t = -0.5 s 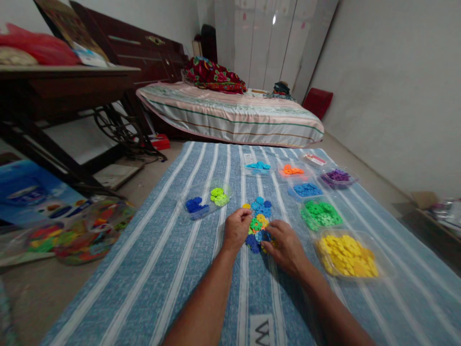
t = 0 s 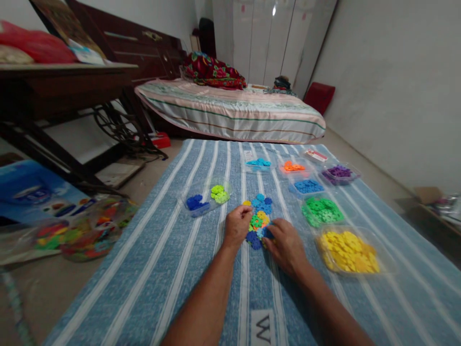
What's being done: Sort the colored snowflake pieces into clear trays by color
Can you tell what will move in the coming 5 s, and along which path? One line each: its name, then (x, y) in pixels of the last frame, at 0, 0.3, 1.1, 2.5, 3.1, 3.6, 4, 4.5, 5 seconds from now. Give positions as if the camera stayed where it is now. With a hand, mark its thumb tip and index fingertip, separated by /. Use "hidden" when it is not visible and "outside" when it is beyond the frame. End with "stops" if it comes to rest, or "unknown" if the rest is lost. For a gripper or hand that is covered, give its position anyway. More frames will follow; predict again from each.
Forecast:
left hand: (251, 214)/(253, 210) (251, 214)/(253, 210) (254, 242)/(254, 237) (195, 200)/(201, 200) (215, 189)/(215, 194) (252, 239)/(250, 239) (250, 241)/(250, 238) (248, 243)/(248, 244) (199, 194)/(202, 197)
right hand: (266, 238)/(265, 230) (259, 242)/(258, 231) (292, 212)/(286, 219) (286, 219)/(282, 222) (287, 215)/(282, 220) stops

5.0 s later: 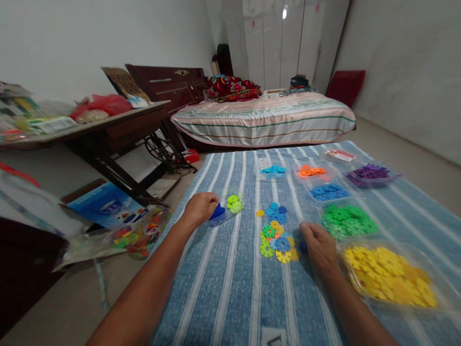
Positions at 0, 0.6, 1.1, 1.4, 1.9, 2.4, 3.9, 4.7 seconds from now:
dark blue snowflake piece: (303, 247) (303, 247) (280, 230) (266, 221) (246, 206) hidden hidden hidden
left hand: (214, 205)/(218, 207) (240, 206)/(242, 211) (304, 244)/(303, 243) (302, 245)/(305, 241) (244, 207)/(245, 210) (215, 199)/(217, 200) (274, 205)/(275, 206) (214, 205)/(213, 209)
right hand: (302, 223)/(299, 230) (304, 221)/(299, 229) (314, 217)/(302, 224) (314, 216)/(301, 224) (312, 218)/(300, 226) (311, 219)/(299, 226) (308, 219)/(298, 228) (307, 219)/(297, 229)

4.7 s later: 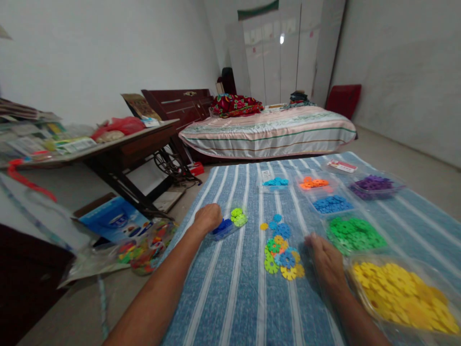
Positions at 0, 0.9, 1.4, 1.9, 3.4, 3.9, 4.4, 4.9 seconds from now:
left hand: (220, 218)/(219, 222) (274, 214)/(273, 219) (279, 217)/(275, 215) (275, 215)/(275, 215) (270, 227)/(274, 227) (274, 212)/(275, 212) (276, 197)/(276, 200) (265, 236)/(268, 242)

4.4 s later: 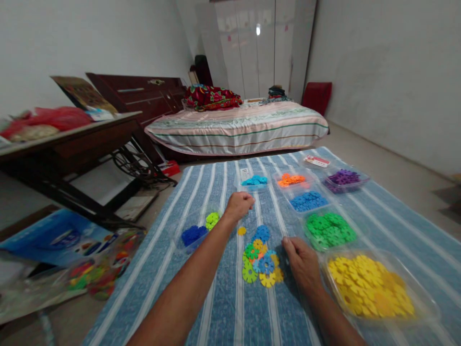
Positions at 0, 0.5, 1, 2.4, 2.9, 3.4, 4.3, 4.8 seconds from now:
light blue snowflake piece: hidden hidden hidden (251, 240) (254, 186) hidden hidden hidden
left hand: (254, 201)/(254, 204) (244, 244)/(248, 250) (245, 247)/(250, 250) (249, 238)/(248, 238) (255, 188)/(250, 188) (259, 223)/(260, 226) (262, 247)/(262, 239) (270, 240)/(271, 243)
right hand: (285, 239)/(285, 254) (285, 242)/(286, 255) (286, 241)/(287, 254) (285, 241)/(290, 259) (287, 239)/(280, 243) stops

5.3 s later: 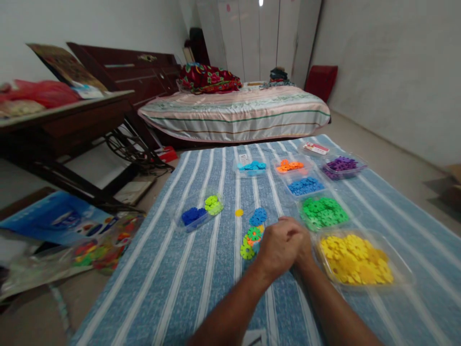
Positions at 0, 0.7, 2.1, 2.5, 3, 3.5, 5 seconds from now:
left hand: (296, 237)/(303, 241) (268, 250)/(268, 243) (249, 229)/(249, 230) (263, 241)/(264, 236) (266, 242)/(267, 236) (255, 229)/(254, 233) (253, 237)/(254, 238)

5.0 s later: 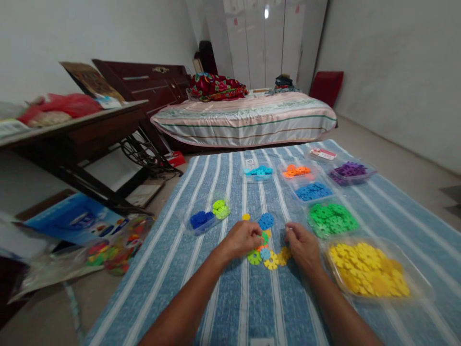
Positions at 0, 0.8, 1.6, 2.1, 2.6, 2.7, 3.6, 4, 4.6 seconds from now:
light blue snowflake piece: hidden (263, 241) hidden hidden (256, 234) (256, 234) (260, 188) hidden hidden
medium blue snowflake piece: hidden hidden (262, 218) (258, 222) (249, 223) stops
left hand: (260, 241)/(261, 242) (264, 237)/(262, 237) (265, 223)/(262, 217) (261, 230)/(258, 223) (252, 228)/(249, 219) (254, 231)/(252, 225) (260, 184)/(255, 187) (266, 190)/(264, 190) (265, 254)/(265, 246)

